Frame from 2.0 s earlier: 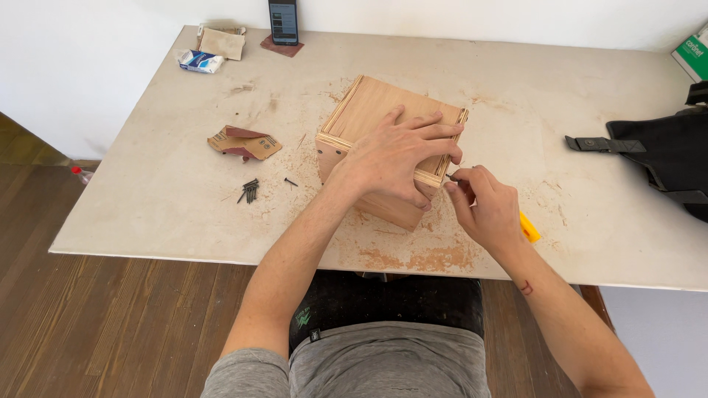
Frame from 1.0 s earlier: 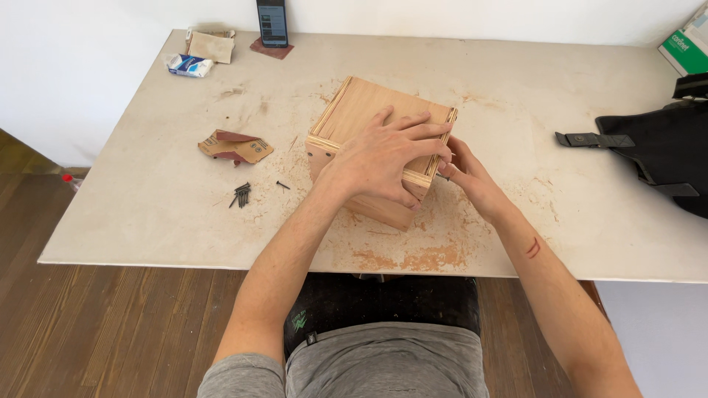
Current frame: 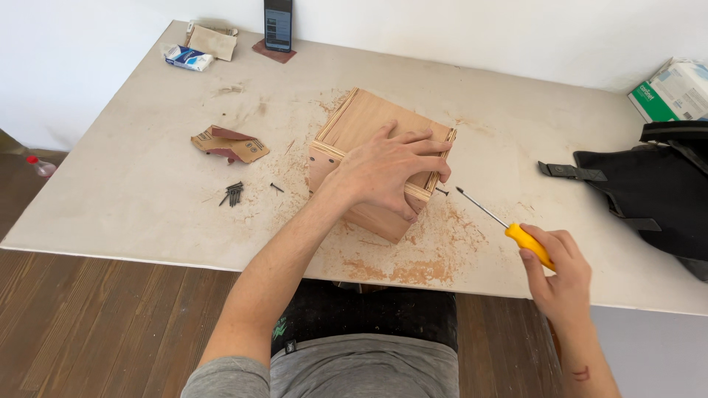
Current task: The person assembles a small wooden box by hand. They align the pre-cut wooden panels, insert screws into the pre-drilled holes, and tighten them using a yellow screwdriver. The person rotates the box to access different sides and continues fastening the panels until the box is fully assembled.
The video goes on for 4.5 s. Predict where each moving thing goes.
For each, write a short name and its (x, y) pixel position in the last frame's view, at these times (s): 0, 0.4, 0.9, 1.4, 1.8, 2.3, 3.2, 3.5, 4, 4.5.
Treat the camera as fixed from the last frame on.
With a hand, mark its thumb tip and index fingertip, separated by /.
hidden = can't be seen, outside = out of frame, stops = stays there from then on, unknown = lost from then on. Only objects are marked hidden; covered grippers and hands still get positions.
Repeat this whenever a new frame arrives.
yellow screwdriver: (511, 230) (515, 233) (522, 232) (524, 230) (521, 228) (525, 223) (516, 229) (517, 227) (511, 230) (501, 229)
right hand: (526, 248)/(525, 228) (532, 247)/(530, 227) (525, 246)/(526, 226) (533, 240)/(525, 222) (537, 234)/(527, 230) (527, 233)/(538, 215) (521, 240)/(524, 223) (517, 242)/(531, 222) (510, 243)/(521, 223) (512, 238)/(526, 221)

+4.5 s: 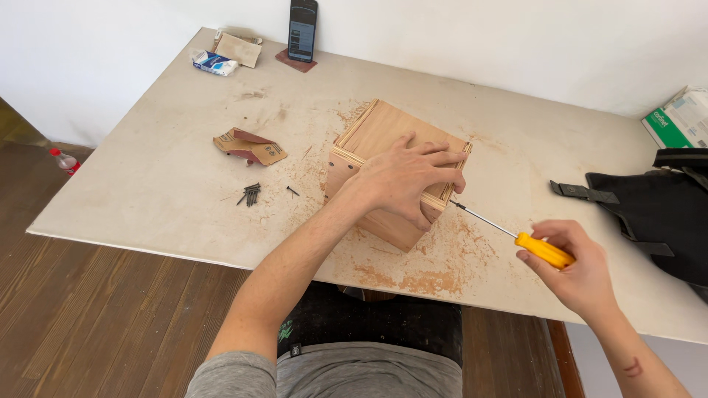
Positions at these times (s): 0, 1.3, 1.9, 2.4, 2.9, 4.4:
wooden box: (396, 172) (398, 173) (396, 172) (391, 168) (386, 153) (384, 151)
yellow screwdriver: (520, 239) (520, 240) (517, 238) (513, 233) (513, 201) (496, 213)
black screw: (454, 202) (452, 204) (449, 203) (449, 194) (447, 175) (434, 179)
left hand: (426, 232)/(455, 194) (419, 228)/(454, 196) (413, 229)/(452, 194) (395, 220)/(449, 190) (443, 204)/(449, 135) (430, 185)/(443, 145)
right hand: (522, 255)/(538, 238) (518, 254)/(537, 245) (519, 242)/(532, 243) (513, 244)/(523, 234) (512, 204)/(518, 195) (497, 221)/(506, 208)

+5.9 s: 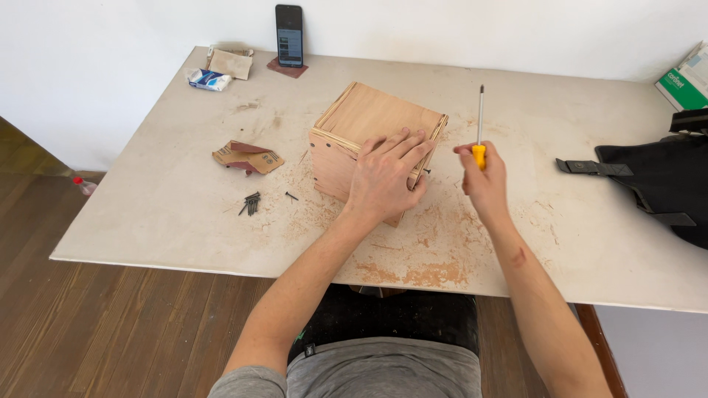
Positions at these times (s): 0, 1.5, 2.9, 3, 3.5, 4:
yellow screwdriver: (479, 149) (495, 202) (493, 200) (495, 197) (498, 196) (492, 203)
right hand: (463, 149)/(458, 151) (493, 204)/(499, 197) (495, 223)/(498, 207) (504, 212)/(502, 190) (502, 214)/(504, 194) (502, 202)/(492, 221)

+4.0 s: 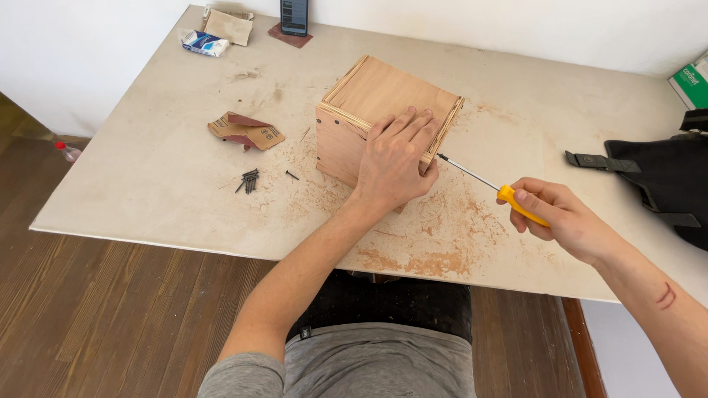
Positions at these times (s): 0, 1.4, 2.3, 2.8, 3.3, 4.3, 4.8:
right hand: (515, 192)/(502, 211) (504, 196)/(521, 193) (512, 181)/(523, 193) (502, 208)/(515, 191) (500, 207)/(507, 196) (499, 194)/(518, 201) (502, 198)/(514, 181)

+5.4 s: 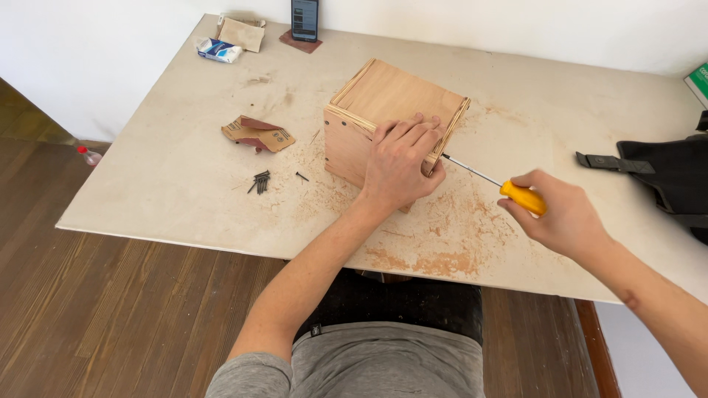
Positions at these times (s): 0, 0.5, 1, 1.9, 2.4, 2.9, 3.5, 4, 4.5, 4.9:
wooden box: (393, 130) (392, 129) (392, 128) (392, 131) (397, 123) (407, 132) (408, 132) (410, 130) (421, 113) (425, 118)
yellow screwdriver: (506, 188) (509, 188) (514, 194) (520, 193) (526, 192) stops
left hand: (435, 159)/(441, 134) (436, 158)/(442, 132) (437, 159)/(443, 132) (366, 141)/(323, 127) (390, 98)/(342, 55) (417, 92)/(398, 74) (388, 71)/(382, 76) (371, 93)/(351, 94) (399, 108)/(371, 58) (400, 102)/(382, 58)
right hand: (503, 206)/(517, 187) (503, 196)/(513, 195) (508, 202)/(514, 191) (419, 182)/(449, 97) (428, 141)/(464, 100) (446, 141)/(464, 123) (407, 188)/(438, 126) (410, 188)/(466, 112) (448, 150)/(490, 107) (408, 203)/(494, 120)

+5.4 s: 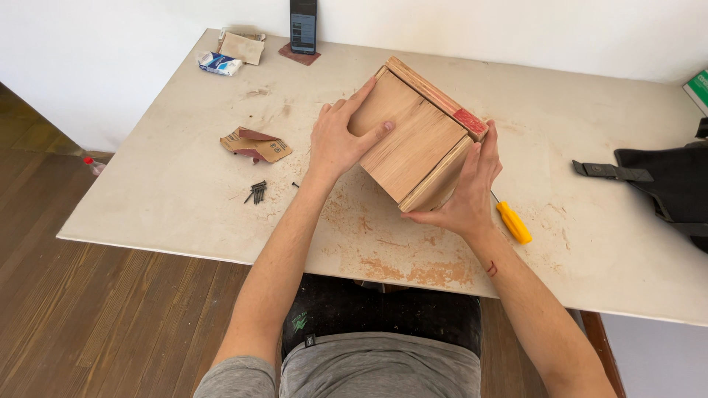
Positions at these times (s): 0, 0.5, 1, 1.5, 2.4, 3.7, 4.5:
wooden box: (418, 135) (406, 152) (402, 144) (397, 141) (396, 148) (397, 146) (397, 138)
black screw: (295, 185) (295, 185) (295, 185) (295, 185) hidden (438, 185) (448, 175)
left hand: (394, 126)/(373, 81) (382, 119)/(371, 100) (397, 136)/(392, 140) (426, 203)/(424, 152) (345, 203)/(348, 195) (434, 209)/(445, 157) (447, 186)/(448, 144)
right hand: (397, 216)/(475, 141) (417, 209)/(485, 122) (405, 200)/(441, 134) (404, 194)/(438, 140) (455, 177)/(466, 170) (442, 188)/(435, 192) (515, 212)/(521, 210)

